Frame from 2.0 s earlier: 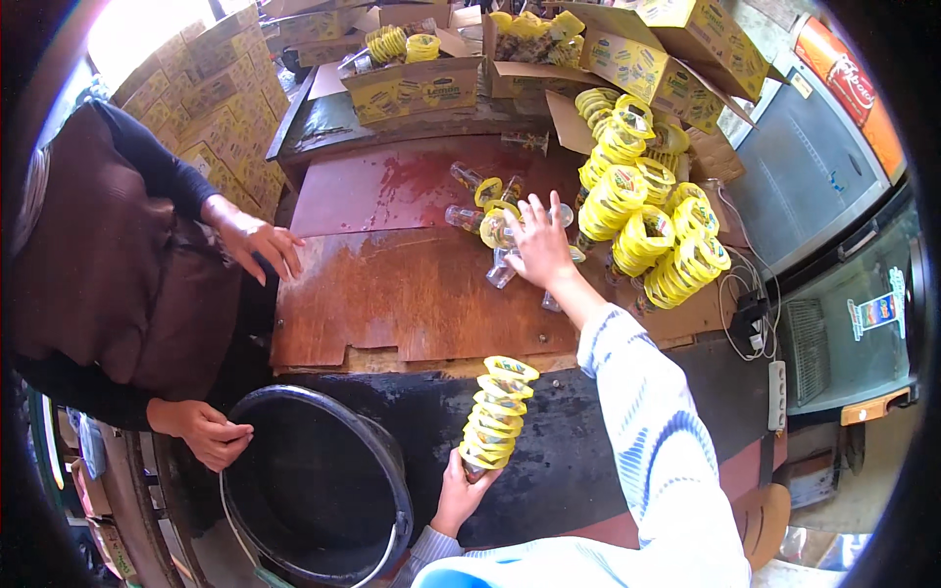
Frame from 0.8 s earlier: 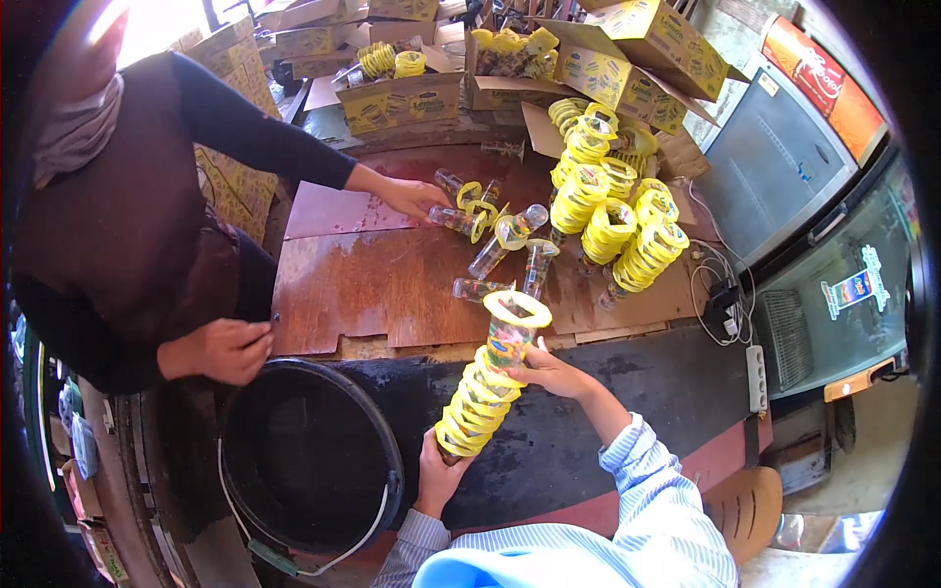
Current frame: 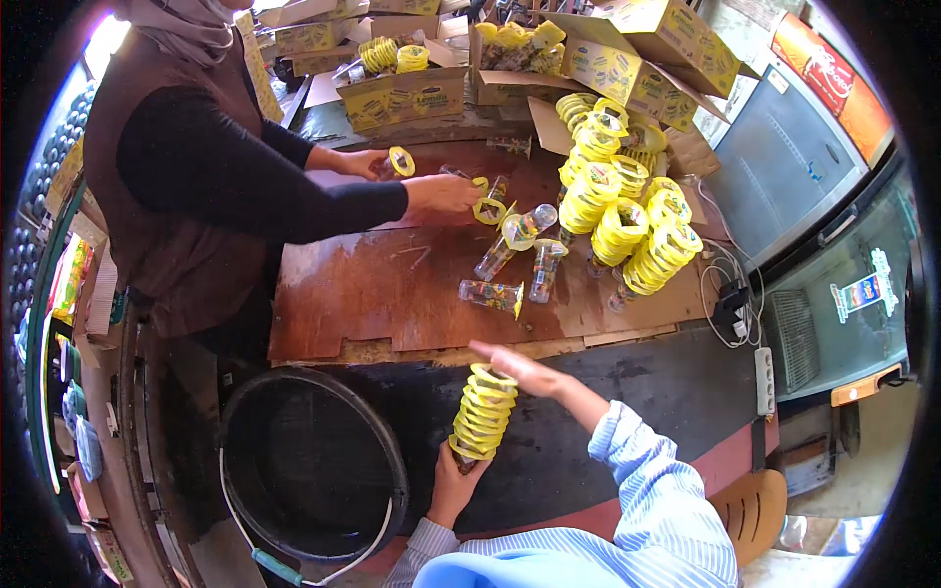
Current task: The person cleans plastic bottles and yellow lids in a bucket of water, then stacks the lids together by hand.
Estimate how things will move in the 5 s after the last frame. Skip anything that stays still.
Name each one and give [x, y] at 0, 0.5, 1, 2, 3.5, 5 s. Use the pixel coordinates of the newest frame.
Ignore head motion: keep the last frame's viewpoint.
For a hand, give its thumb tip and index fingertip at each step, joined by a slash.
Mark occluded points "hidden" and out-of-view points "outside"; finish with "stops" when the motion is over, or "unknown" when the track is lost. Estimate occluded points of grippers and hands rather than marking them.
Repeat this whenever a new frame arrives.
stack of yellow-rimmed plastic cups: [484, 416] [472, 402] [489, 434] [557, 487] [618, 272] [598, 248]
clear plastic cup with yellow rim: [491, 295] [497, 298] [537, 345] hidden hidden hidden
left hand: [492, 454]/[463, 436] [483, 444]/[456, 431] [489, 453]/[463, 431] [526, 461]/[503, 429] [497, 490]/[476, 453] unknown
right hand: [493, 354]/[478, 333] [523, 309]/[517, 272] [573, 329]/[534, 289] [511, 405]/[487, 385] [571, 292]/[622, 267] [554, 270]/[574, 260]

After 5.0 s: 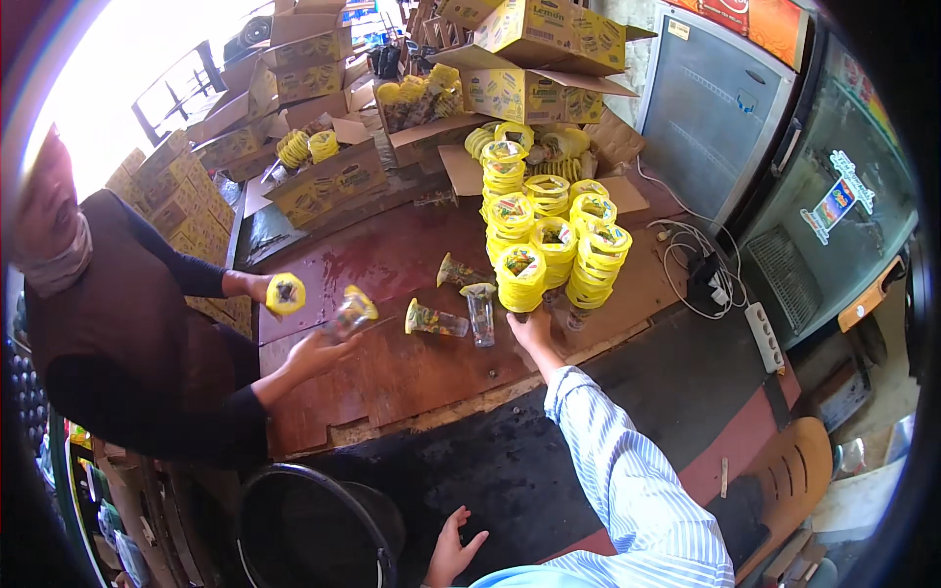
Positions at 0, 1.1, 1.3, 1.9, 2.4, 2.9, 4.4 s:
stack of yellow-rimmed plastic cups: [520, 282] [503, 276] [502, 276] [472, 400] stops
black bucket with wire handle: [318, 532] [318, 532] [318, 532] [318, 532] [318, 532] [318, 532] [341, 507]
right hand: [507, 309]/[524, 292] [496, 304]/[514, 286] [495, 306]/[513, 288] [514, 338]/[539, 315] [545, 457]/[551, 438] [530, 494]/[529, 461] [437, 485]/[444, 463]

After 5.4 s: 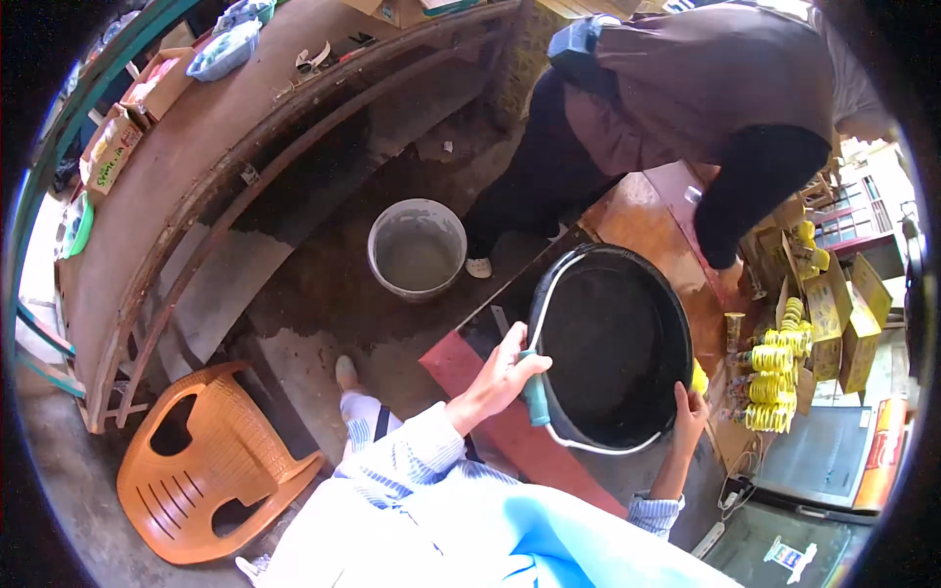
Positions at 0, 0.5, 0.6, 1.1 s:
black bucket with wire handle: [610, 348] [337, 329] [311, 322] [327, 321]
left hand: [550, 357]/[533, 346] [269, 345]/[280, 323] [240, 349]/[254, 317] [268, 330]/[273, 322]
right hand: [678, 381]/[674, 394] [491, 395]/[494, 410] [435, 372]/[440, 381] [398, 352]/[395, 367]

